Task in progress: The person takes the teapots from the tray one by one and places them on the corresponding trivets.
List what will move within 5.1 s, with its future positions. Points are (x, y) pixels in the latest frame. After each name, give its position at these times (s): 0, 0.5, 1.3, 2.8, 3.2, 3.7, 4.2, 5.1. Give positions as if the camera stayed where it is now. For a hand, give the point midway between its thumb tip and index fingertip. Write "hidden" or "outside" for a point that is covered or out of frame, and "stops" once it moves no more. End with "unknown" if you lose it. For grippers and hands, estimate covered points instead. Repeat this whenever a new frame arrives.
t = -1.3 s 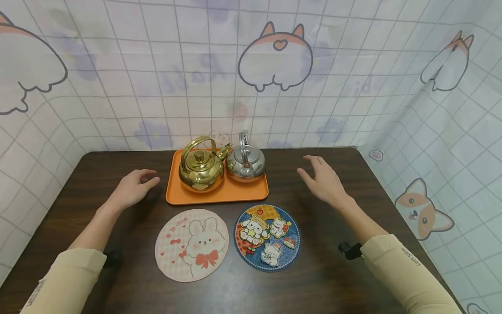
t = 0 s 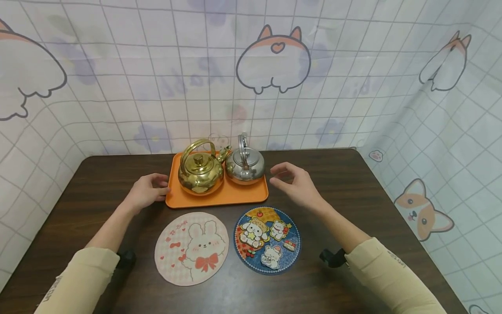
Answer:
right hand: (270, 176) (255, 177) (228, 180) (195, 169) (189, 163) (186, 163) (184, 163) (194, 166)

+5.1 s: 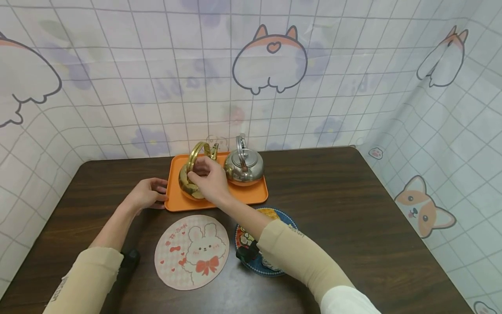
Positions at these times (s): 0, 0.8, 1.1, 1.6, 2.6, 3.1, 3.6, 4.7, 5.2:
gold teapot: (198, 176) (200, 178) (201, 178) (200, 178) (199, 182) (199, 184) (197, 185) (196, 201) (194, 215)
right hand: (192, 168) (198, 170) (199, 170) (198, 172) (198, 173) (199, 175) (198, 179) (197, 198) (194, 211)

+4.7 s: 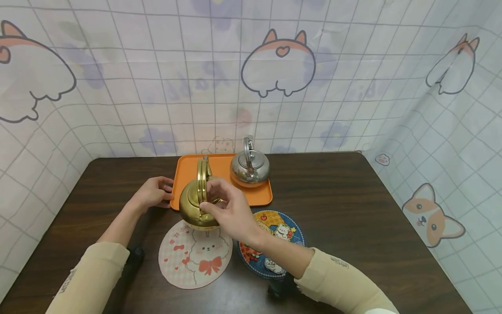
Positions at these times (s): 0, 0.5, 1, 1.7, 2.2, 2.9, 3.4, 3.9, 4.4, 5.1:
gold teapot: (202, 201) (199, 215) (198, 226) (195, 236) stops
right hand: (203, 197) (200, 210) (198, 224) (192, 237) (198, 239) (224, 212) (235, 189) (246, 168) (251, 159) (250, 155)

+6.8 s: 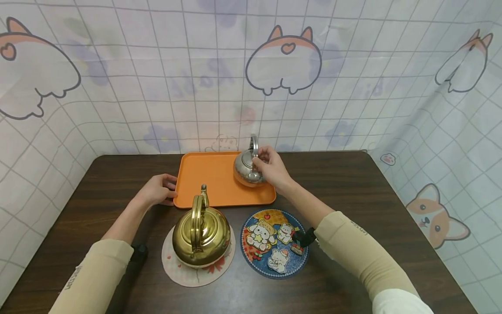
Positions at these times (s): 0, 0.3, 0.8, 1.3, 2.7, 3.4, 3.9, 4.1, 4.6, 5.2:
silver teapot: (252, 167) (251, 168) (251, 168) (251, 169) (255, 176) (257, 180) (260, 183) (261, 184) (263, 186) (267, 190)
right hand: (254, 157) (254, 158) (253, 158) (253, 159) (260, 167) (263, 171) (265, 174) (267, 175) (271, 177) (275, 183)

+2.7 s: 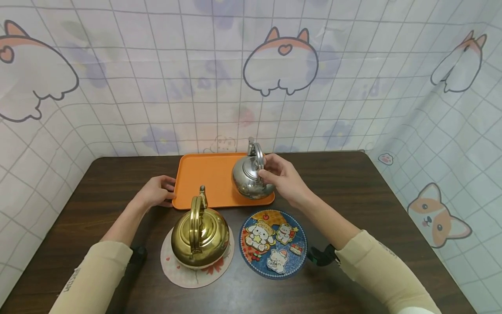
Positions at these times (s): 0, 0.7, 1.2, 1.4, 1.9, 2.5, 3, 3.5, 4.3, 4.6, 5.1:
silver teapot: (253, 176) (256, 180) (258, 183) (260, 184) (261, 186) (265, 190) (271, 195) (273, 203) (276, 214) (276, 218) (277, 226)
right hand: (258, 167) (261, 172) (263, 175) (266, 175) (269, 177) (273, 183) (279, 188) (283, 195) (287, 208) (286, 213) (286, 221)

